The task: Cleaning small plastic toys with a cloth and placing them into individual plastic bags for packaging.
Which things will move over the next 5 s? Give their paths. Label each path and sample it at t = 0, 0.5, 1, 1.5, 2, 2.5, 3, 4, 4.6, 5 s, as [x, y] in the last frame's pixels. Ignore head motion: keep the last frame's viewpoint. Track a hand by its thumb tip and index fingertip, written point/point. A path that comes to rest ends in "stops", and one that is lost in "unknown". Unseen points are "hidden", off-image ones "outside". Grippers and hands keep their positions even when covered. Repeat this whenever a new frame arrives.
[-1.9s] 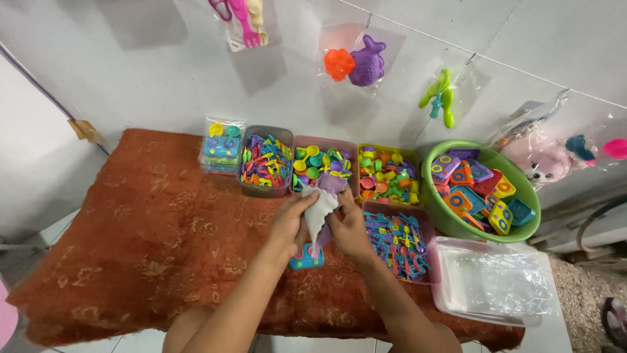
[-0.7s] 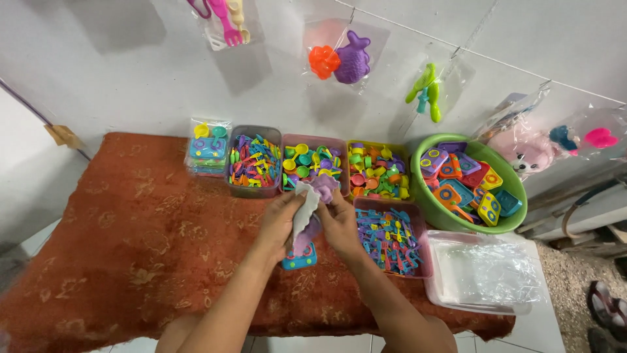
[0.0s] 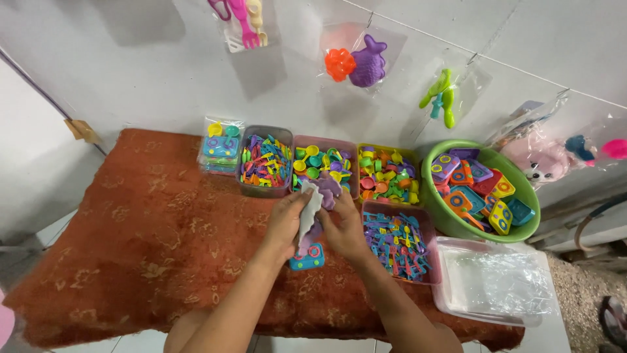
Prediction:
purple and grey cloth: [315, 207] [317, 202] [315, 203] [299, 201] [318, 186] [316, 188] [321, 191] [304, 197] [273, 184] [269, 180]
small green toy pot: hidden hidden [316, 200] [315, 196] [314, 192] [313, 187] [313, 189] [315, 191] [293, 237] [295, 237]
left hand: [311, 192]/[314, 196] [308, 192]/[310, 192] [305, 192]/[306, 184] [299, 187]/[302, 190] [314, 182]/[314, 182] [309, 163]/[313, 180] [317, 178]/[327, 186] [302, 180]/[301, 179] [237, 159]/[255, 160] [220, 166]/[248, 156]
right hand: [312, 208]/[311, 200] [323, 201]/[321, 196] [332, 196]/[334, 205] [303, 190]/[301, 193] [320, 184]/[318, 188] [324, 188]/[324, 185] [323, 195]/[324, 194] [304, 199]/[316, 179] [296, 239]/[303, 232] [345, 185]/[352, 184]

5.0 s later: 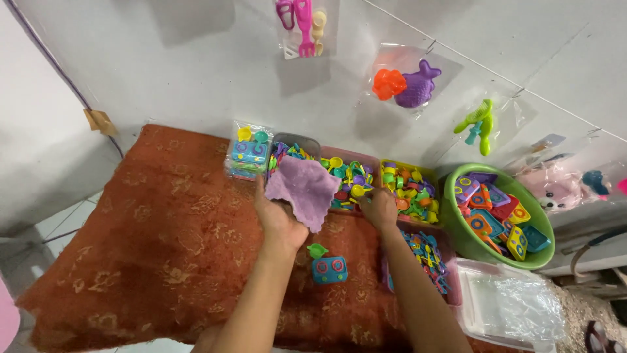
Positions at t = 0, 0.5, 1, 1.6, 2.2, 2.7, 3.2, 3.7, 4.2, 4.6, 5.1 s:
purple and grey cloth: [303, 190] [313, 190] [337, 204] [355, 217] [359, 219] [339, 197] [348, 207] [352, 206] [357, 209] [361, 212] [360, 205]
left hand: [258, 172]/[283, 164] [287, 181]/[302, 176] [327, 183]/[332, 179] [353, 219]/[357, 204] [359, 213]/[366, 206] [341, 198]/[338, 188] [342, 204]/[335, 189] [349, 202]/[349, 195] [349, 210]/[354, 198] [355, 218]/[367, 199] [346, 212]/[358, 196]
right hand: [361, 199]/[366, 198] [362, 199]/[364, 200] [358, 201]/[359, 196] [369, 225]/[363, 214] [373, 217]/[368, 204] [355, 225]/[350, 235] [366, 210]/[363, 206] [359, 207]/[358, 203] [360, 204]/[363, 202] [363, 204]/[363, 204] [359, 207]/[363, 198]

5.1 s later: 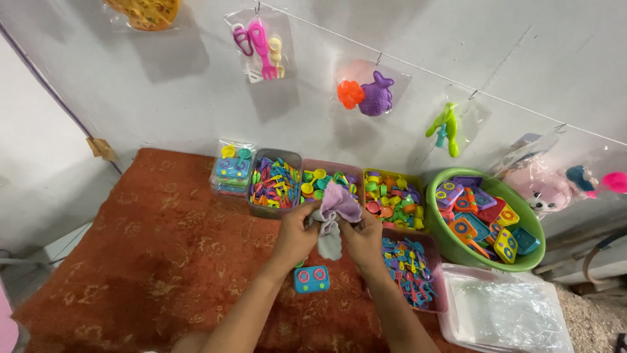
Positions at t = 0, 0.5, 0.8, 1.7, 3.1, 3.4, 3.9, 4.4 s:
purple and grey cloth: [334, 216] [333, 214] [332, 211] [325, 210] [225, 190] [225, 190] [228, 196] [224, 197]
left hand: [320, 223]/[331, 207] [322, 219]/[327, 203] [315, 216]/[325, 205] [314, 212]/[316, 206] [167, 176]/[198, 173] [163, 180]/[194, 176] [101, 231]/[141, 220] [170, 205]/[205, 198]
right hand: [334, 218]/[338, 209] [335, 215]/[340, 215] [337, 217]/[336, 216] [354, 221]/[358, 196] [307, 198]/[308, 196] [302, 191]/[306, 188] [275, 198]/[275, 191] [285, 170]/[289, 167]

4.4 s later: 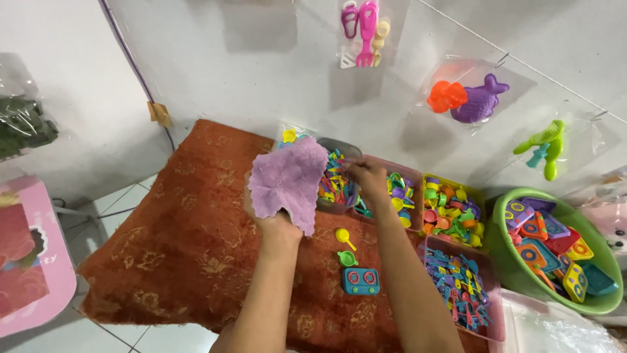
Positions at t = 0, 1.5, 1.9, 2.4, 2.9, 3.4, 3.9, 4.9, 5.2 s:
purple and grey cloth: [288, 183] [382, 228] [374, 229] [364, 229] [369, 233] [370, 231] [374, 228] stops
left hand: [238, 183]/[268, 180] [375, 182]/[388, 188] [367, 191]/[380, 201] [353, 218]/[360, 215] [360, 220]/[370, 219] [359, 221]/[371, 217] [362, 206]/[375, 209] [369, 198]/[383, 202] [371, 201]/[385, 204]
right hand: [345, 163]/[347, 160] [389, 234]/[384, 228] [396, 229]/[391, 229] [392, 240]/[388, 229] [399, 238]/[393, 228] [402, 234]/[400, 225] [396, 231]/[388, 234] [398, 224]/[390, 227] [393, 228]/[386, 231]

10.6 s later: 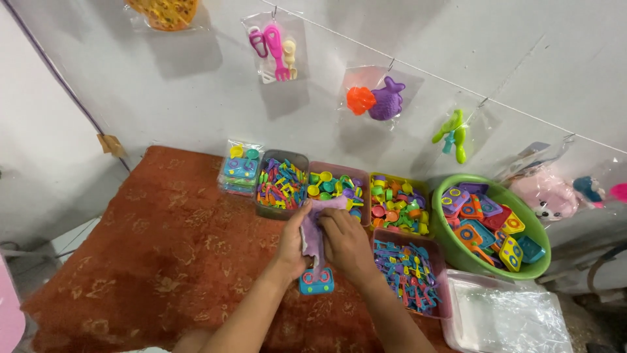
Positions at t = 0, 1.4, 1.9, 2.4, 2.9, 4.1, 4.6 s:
purple and grey cloth: [315, 226] [317, 227] [316, 225] [317, 226] [315, 227] [254, 199] [233, 186]
small purple toy utensil: hidden hidden hidden hidden hidden [324, 240] [319, 252]
left hand: [307, 203]/[322, 204] [307, 199]/[326, 203] [310, 201]/[325, 204] [309, 201]/[327, 203] [312, 208]/[323, 206] [222, 184]/[233, 177] [194, 183]/[208, 173]
right hand: [324, 222]/[317, 223] [334, 216]/[328, 219] [327, 222]/[319, 225] [334, 217]/[330, 219] [321, 229]/[316, 229] [324, 240]/[324, 234] [312, 225]/[315, 222]

